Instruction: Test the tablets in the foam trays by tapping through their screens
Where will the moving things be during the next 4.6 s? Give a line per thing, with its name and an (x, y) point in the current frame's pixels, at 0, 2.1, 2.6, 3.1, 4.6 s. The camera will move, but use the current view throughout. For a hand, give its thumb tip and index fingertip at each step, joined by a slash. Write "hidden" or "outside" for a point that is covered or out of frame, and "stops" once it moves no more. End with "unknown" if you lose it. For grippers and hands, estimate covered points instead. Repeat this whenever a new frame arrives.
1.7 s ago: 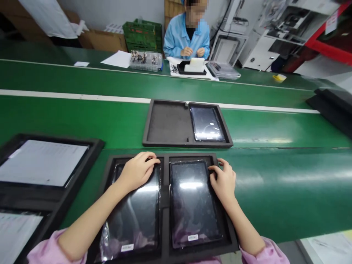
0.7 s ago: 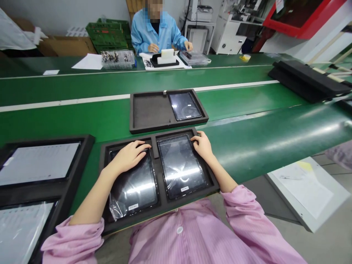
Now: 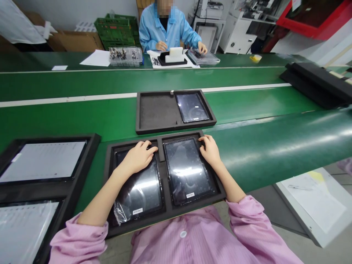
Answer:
black foam tray with two tablets: (36, 191) (36, 191) (95, 186) (134, 182) (164, 181)
right hand: (203, 147)/(198, 141) (217, 142)/(215, 135) unknown

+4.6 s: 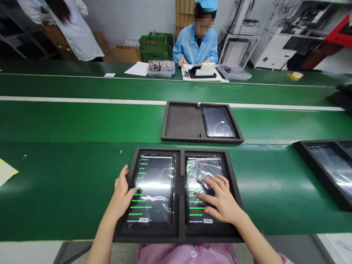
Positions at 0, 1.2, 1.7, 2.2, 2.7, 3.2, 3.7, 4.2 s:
left hand: (133, 184)/(126, 166) (134, 183)/(129, 167) (135, 179)/(127, 167) (159, 161)/(163, 157) (165, 161)/(172, 161) (166, 163)/(169, 167) (169, 158)/(171, 158) (170, 149)/(166, 155)
right hand: (202, 209)/(196, 195) (219, 195)/(210, 185) (210, 192)/(202, 184) (206, 186)/(202, 177) (214, 159)/(208, 157) (218, 158)/(211, 164) (220, 158)/(212, 162) (215, 150)/(215, 156)

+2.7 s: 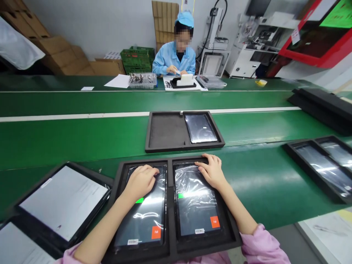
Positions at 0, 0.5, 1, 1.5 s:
left hand: (150, 176)/(158, 174) (151, 178)/(155, 181) (154, 172)/(157, 171) (155, 162)/(152, 168)
right hand: (200, 166)/(195, 165) (204, 165)/(198, 172) (205, 165)/(199, 170) (200, 157)/(202, 163)

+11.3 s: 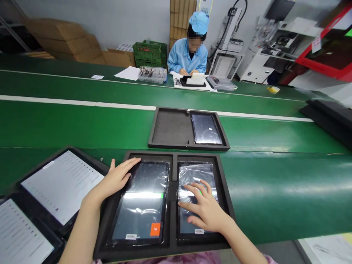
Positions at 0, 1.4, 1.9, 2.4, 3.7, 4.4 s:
left hand: (125, 172)/(139, 160) (148, 149)/(152, 149) (151, 151)/(155, 152) (166, 166)/(169, 167) (166, 169)/(169, 169) (158, 169)/(169, 170)

